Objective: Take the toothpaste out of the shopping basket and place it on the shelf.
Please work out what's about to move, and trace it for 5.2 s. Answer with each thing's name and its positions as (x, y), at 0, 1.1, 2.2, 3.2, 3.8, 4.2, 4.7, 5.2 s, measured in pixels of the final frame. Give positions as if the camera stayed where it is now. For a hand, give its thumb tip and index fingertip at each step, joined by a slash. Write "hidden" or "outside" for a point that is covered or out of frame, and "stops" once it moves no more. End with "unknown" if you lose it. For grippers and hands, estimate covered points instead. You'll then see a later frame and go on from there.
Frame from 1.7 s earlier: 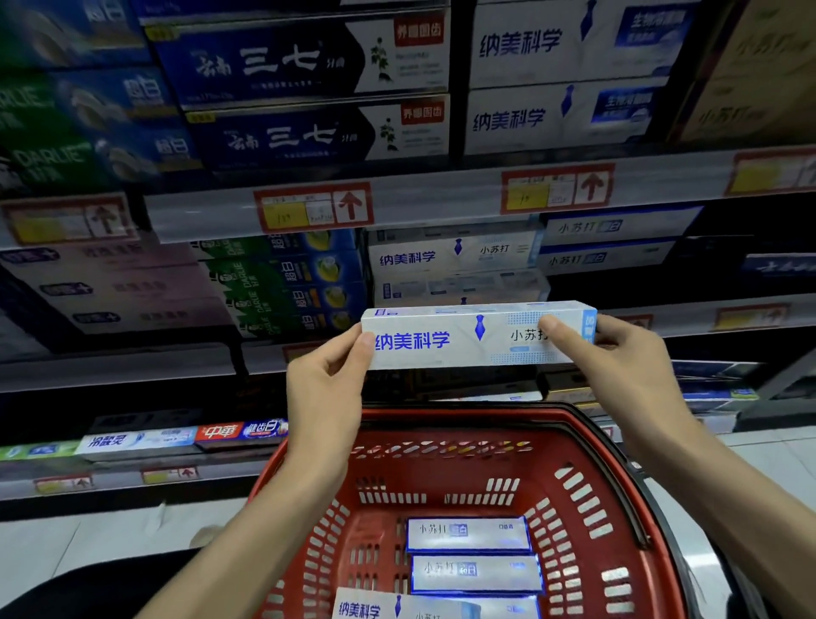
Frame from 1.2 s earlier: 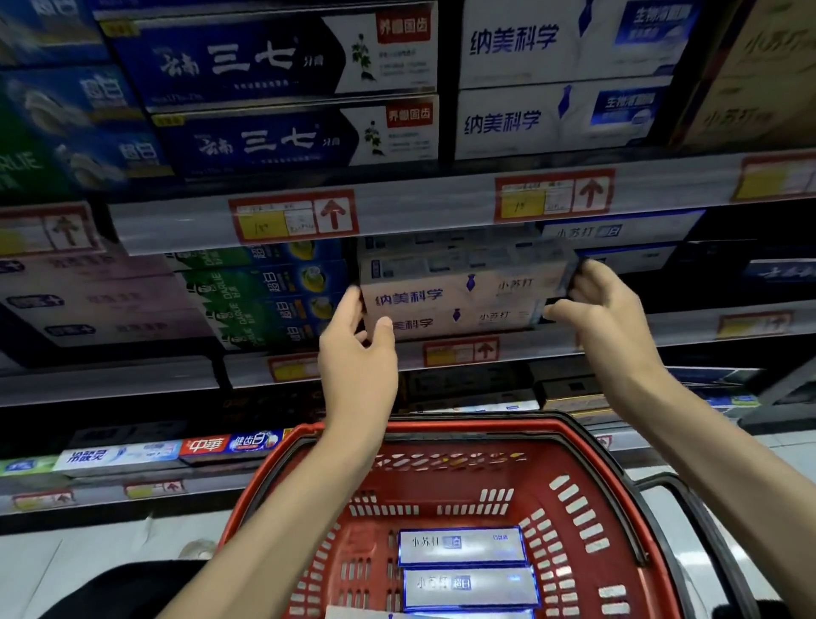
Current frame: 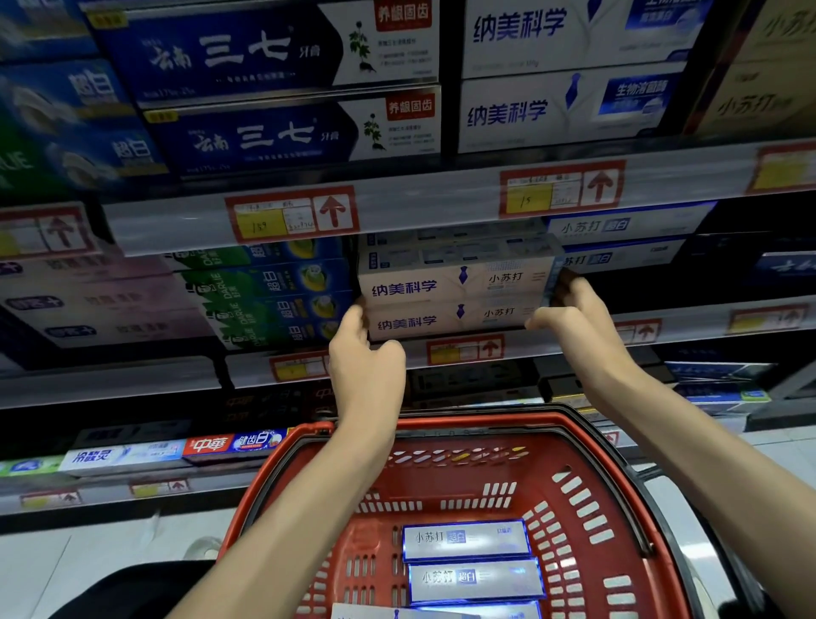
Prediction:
white Namei toothpaste box with blue tie logo: (398, 613) (398, 613) (406, 599) (466, 398) (467, 347) (469, 275) (472, 248) (464, 242)
left hand: (389, 353)/(362, 300) (436, 515)/(449, 507) (385, 611)/(386, 560) (357, 372)/(359, 345) (338, 352)/(335, 341) (351, 302)/(334, 277) (368, 298)/(336, 250) (370, 316)/(338, 256)
right hand: (529, 324)/(534, 286) (525, 416)/(528, 377) (527, 423)/(524, 402) (572, 363)/(539, 359) (568, 319)/(593, 316) (566, 290)/(578, 231) (574, 281)/(562, 240) (550, 271)/(549, 233)

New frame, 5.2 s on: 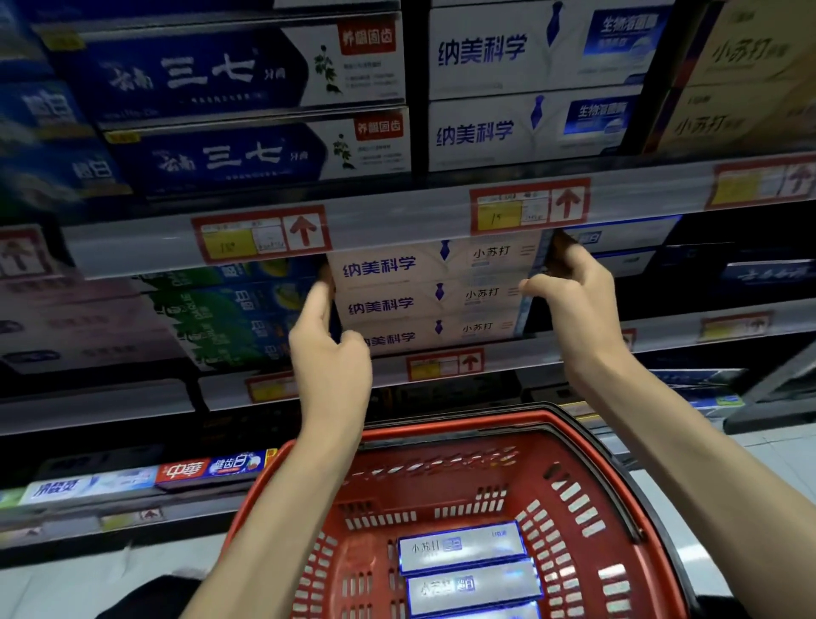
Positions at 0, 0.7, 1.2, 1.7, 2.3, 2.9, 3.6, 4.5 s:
blue-edged baking soda toothpaste box: (462, 546) (462, 546) (462, 546) (462, 546) (462, 546) (462, 546) outside (615, 532)
red plastic shopping basket: (453, 539) (453, 539) (453, 539) (453, 539) (454, 593) outside (650, 523) (650, 523)
left hand: (346, 335)/(312, 274) (357, 341)/(325, 293) (343, 349)/(330, 316) (392, 399)/(413, 390) (371, 572)/(327, 566) (481, 616)/(447, 590) outside (641, 543)/(570, 489)
right hand: (523, 286)/(521, 248) (520, 297)/(519, 264) (551, 327)/(574, 268) (591, 444)/(586, 381) outside outside outside outside

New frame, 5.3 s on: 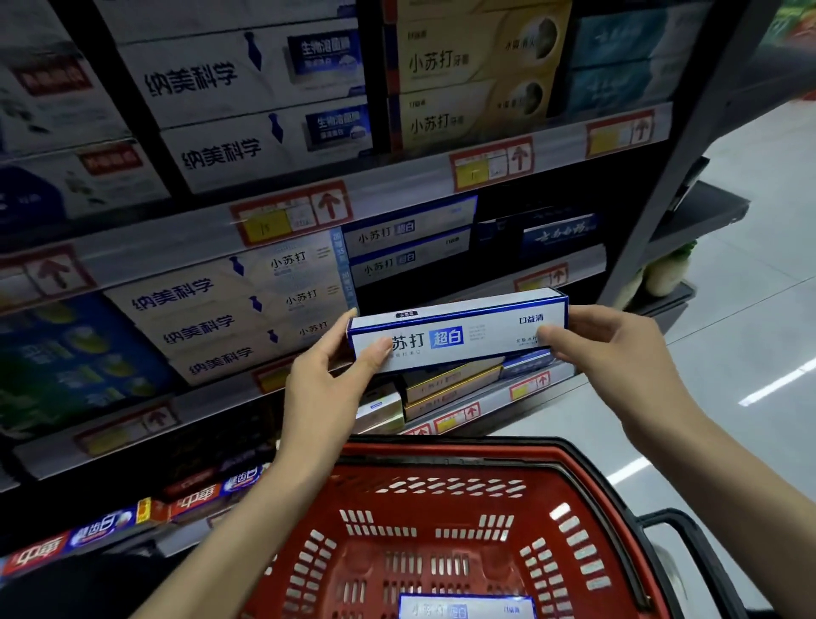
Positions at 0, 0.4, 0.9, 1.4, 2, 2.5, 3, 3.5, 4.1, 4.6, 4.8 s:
blue-edged baking soda toothpaste box: (459, 332) (458, 330) (466, 278) (442, 272) (427, 278) stops
left hand: (388, 339)/(363, 307) (390, 337)/(351, 302) (414, 319)/(378, 283) (417, 306)/(370, 278) (413, 307)/(363, 286) (414, 303)/(363, 286) (413, 306)/(366, 287) (393, 328)/(400, 303) (380, 370)/(405, 357) (475, 484)/(492, 481) (460, 547)/(469, 552)
right hand: (544, 325)/(542, 309) (537, 327)/(534, 307) (532, 286)/(539, 257) (495, 281)/(518, 244) (481, 292)/(496, 246) (485, 288)/(493, 250) (479, 288)/(494, 244) (509, 311)/(520, 269) (597, 398)/(576, 362) (560, 424)/(541, 430) (560, 445)/(546, 451)

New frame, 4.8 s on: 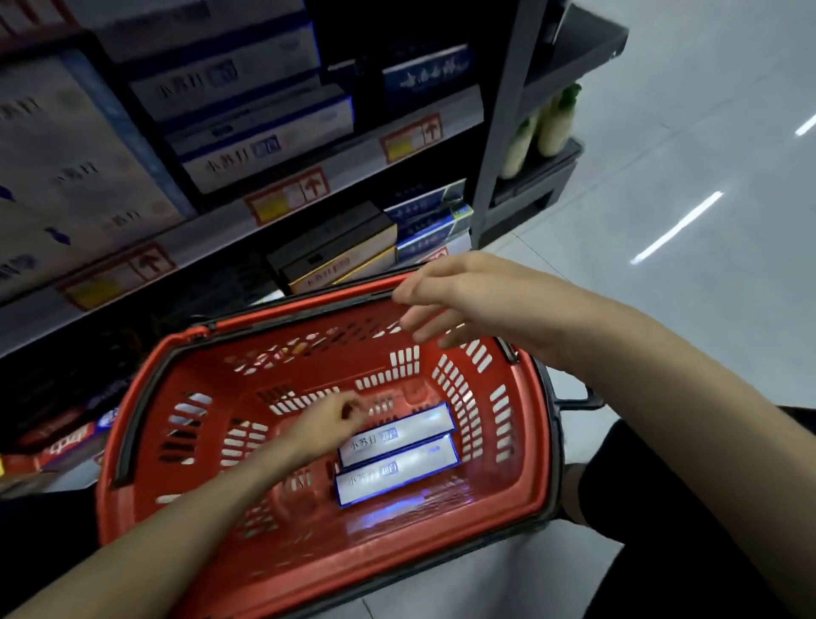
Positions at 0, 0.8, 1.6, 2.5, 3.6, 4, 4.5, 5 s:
blue-edged baking soda toothpaste box: (396, 435) (398, 437) (349, 397) (291, 213) (256, 73) (258, 95) stops
left hand: (360, 418)/(369, 421) (368, 465)/(345, 429) (321, 386)/(310, 361) (140, 218)/(125, 206) (216, 163)/(132, 94) (220, 174)/(144, 110) (220, 182)/(139, 115) (214, 182)/(122, 93)
right hand: (405, 291)/(397, 303) (357, 344)/(365, 360) (362, 245)/(367, 240) (372, 137)/(384, 171) (320, 66)/(340, 27) (325, 106)/(333, 69) (317, 111)/(321, 59) (322, 112)/(348, 37)

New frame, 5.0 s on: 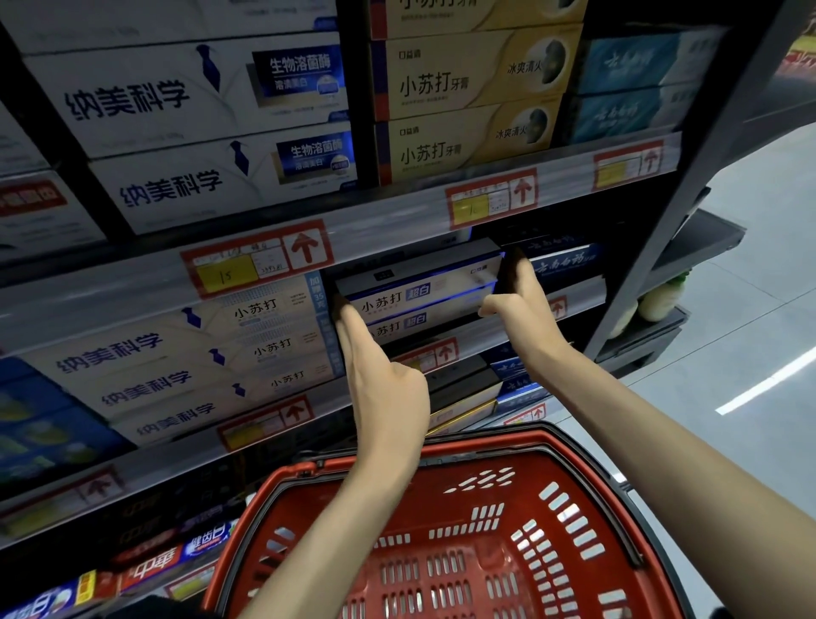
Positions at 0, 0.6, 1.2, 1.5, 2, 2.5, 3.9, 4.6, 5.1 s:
blue-edged baking soda toothpaste box: outside outside outside outside outside outside (457, 342) (448, 267) (430, 254)
left hand: (390, 372)/(338, 296) (442, 515)/(462, 482) (433, 559)/(442, 557) outside outside outside (359, 353)/(334, 339) (375, 344)/(334, 283) (381, 344)/(323, 277)
right hand: (483, 310)/(510, 249) (523, 410)/(516, 405) (535, 459)/(525, 458) (539, 450)/(527, 455) (517, 473)/(512, 479) (509, 461)/(504, 464) (562, 334)/(566, 308) (534, 297)/(520, 237) (511, 278)/(497, 220)

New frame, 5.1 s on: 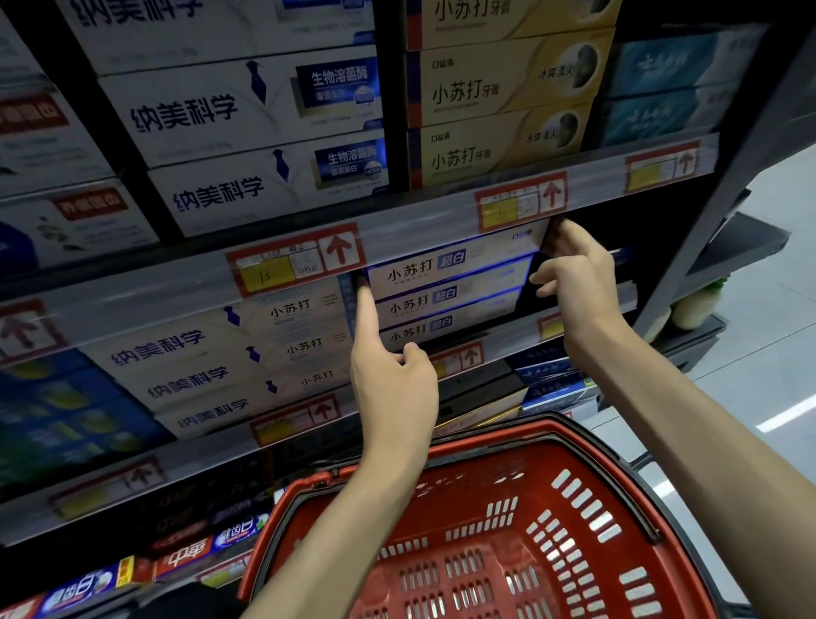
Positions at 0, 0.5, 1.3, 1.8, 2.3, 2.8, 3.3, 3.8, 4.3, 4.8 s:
red plastic shopping basket: (469, 549) (469, 549) (469, 549) (469, 549) (469, 549) (469, 549) outside outside outside outside
left hand: (409, 344)/(355, 278) (413, 340)/(364, 283) (419, 352)/(378, 296) (420, 349)/(378, 295) (421, 349)/(378, 296) (394, 345)/(408, 324) (416, 531)/(423, 541) outside outside outside
right hand: (539, 281)/(525, 224) (530, 308)/(541, 239) (520, 318)/(526, 250) (521, 316)/(529, 251) (522, 316)/(525, 251) (540, 343)/(546, 282) (543, 513)/(528, 438) outside outside outside/(6, 547)

